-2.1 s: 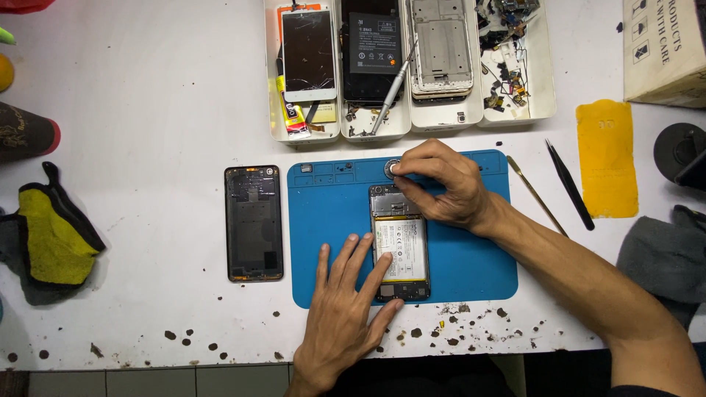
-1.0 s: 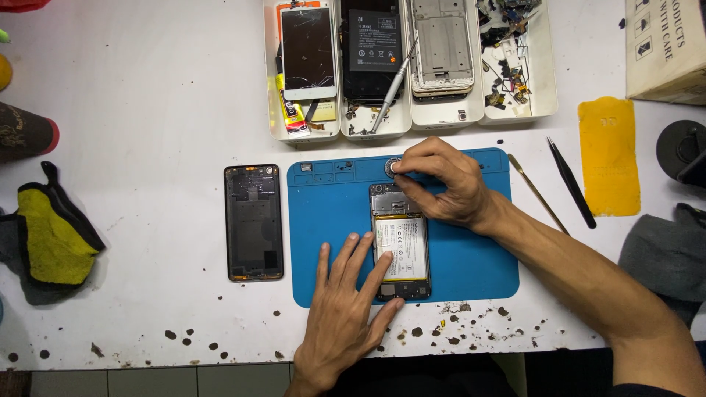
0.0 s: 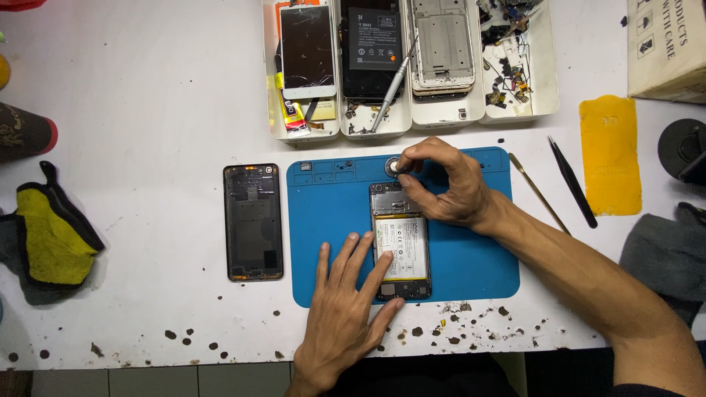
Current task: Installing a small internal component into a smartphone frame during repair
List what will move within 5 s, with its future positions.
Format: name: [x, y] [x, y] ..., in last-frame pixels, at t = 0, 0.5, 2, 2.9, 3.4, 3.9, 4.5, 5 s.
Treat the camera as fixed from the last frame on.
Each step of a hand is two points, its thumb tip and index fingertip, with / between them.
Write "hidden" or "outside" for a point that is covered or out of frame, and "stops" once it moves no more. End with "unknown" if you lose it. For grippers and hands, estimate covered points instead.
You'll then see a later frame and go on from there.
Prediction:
right hand: [402, 176]/[410, 153] [394, 177]/[401, 166] stops

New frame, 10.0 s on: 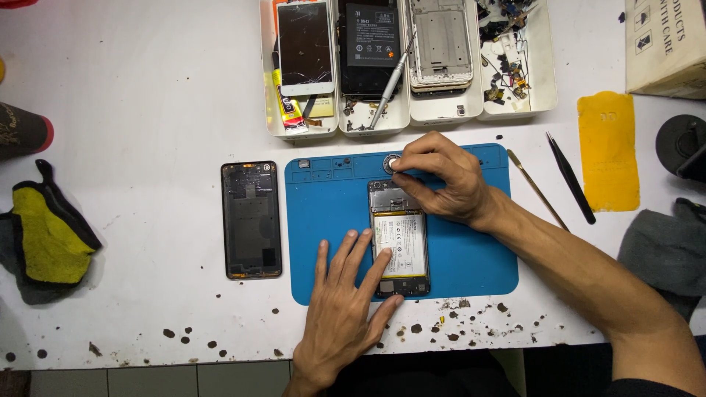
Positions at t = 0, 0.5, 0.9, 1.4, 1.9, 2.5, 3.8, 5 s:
small black precision screwdriver: [410, 172] [411, 169] [412, 174] [413, 175] [414, 168] [428, 151] [405, 165] [419, 163]
left hand: [401, 297]/[389, 248] [401, 296]/[390, 249] [400, 297]/[390, 249] [401, 297]/[391, 249] [385, 308]/[375, 250] [384, 227]/[384, 186] [400, 215]/[390, 177] [398, 215]/[390, 178]
right hand: [393, 175]/[397, 163] [400, 173]/[398, 160] [391, 178]/[395, 166] [395, 174]/[396, 166] [408, 167]/[398, 164] [436, 150]/[438, 141] [416, 163]/[412, 166] [433, 163]/[433, 164]

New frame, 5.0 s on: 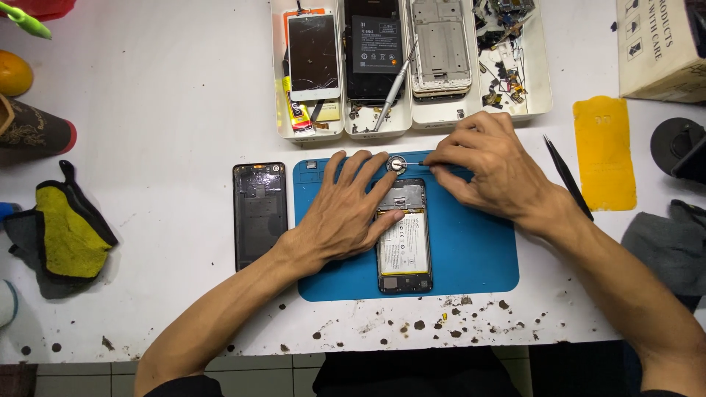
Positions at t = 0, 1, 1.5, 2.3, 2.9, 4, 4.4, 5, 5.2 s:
left hand: [402, 212]/[394, 177] [375, 231]/[378, 202] stops
right hand: [435, 162]/[436, 164] [407, 161]/[400, 144] [408, 159]/[405, 144] [405, 160]/[401, 146] [402, 166]/[397, 152] [399, 175]/[398, 158] [399, 171]/[395, 159] [397, 173]/[393, 159] [398, 172]/[397, 152]

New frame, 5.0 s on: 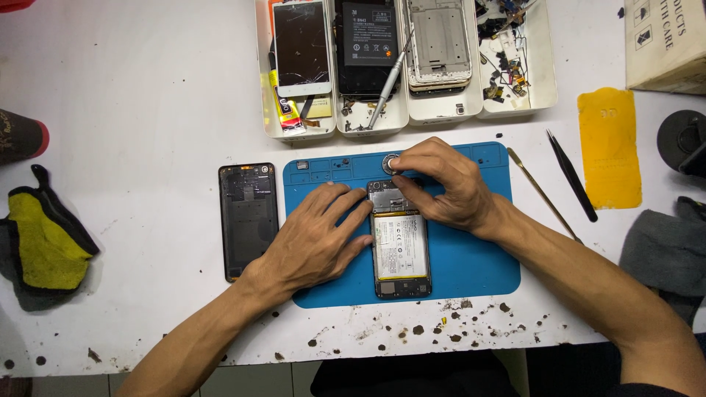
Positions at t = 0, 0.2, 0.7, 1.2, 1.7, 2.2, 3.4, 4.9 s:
small black precision screwdriver: [409, 172] [408, 165] [414, 160] [418, 155] [403, 163] [420, 161] [411, 164] [402, 165]
left hand: [372, 236]/[374, 205] [371, 235]/[374, 204] [371, 235]/[374, 205] [400, 217]/[396, 179] stops
right hand: [393, 176]/[389, 161] [395, 174]/[393, 154] [407, 163]/[406, 150] [426, 153]/[430, 146] [421, 161]/[413, 163] [434, 160]/[430, 161] [425, 161]/[427, 162] [415, 164]/[414, 165]

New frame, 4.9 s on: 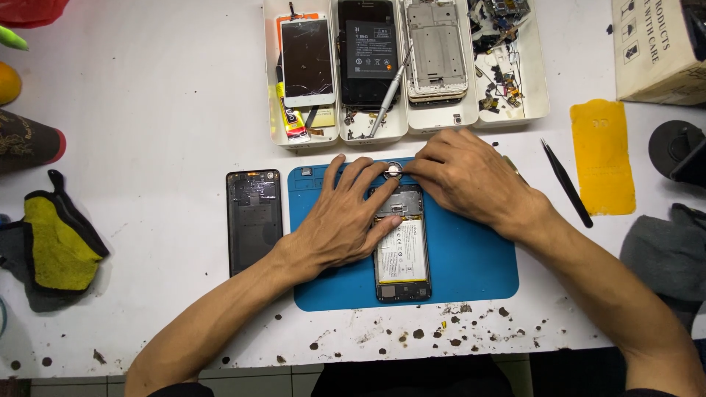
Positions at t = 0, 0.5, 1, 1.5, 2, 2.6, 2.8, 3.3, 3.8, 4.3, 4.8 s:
small black precision screwdriver: [402, 172] [409, 171] [402, 172] [422, 165] [410, 167] [416, 164] [415, 166] [413, 166] [413, 168] [404, 175] [408, 171]
left hand: [398, 217]/[396, 184] [399, 217]/[396, 184] [397, 217]/[396, 185] [399, 216]/[396, 185] [398, 216]/[394, 184] [375, 239]/[358, 231] stops
right hand: [414, 171]/[413, 172] [421, 169]/[420, 169] [417, 170]/[413, 173] [430, 164]/[417, 161] [412, 170]/[396, 160] [404, 166]/[400, 156] [403, 167]/[399, 157] [401, 167]/[398, 158] [399, 169]/[394, 160] [391, 179]/[381, 159] [393, 177]/[388, 154]

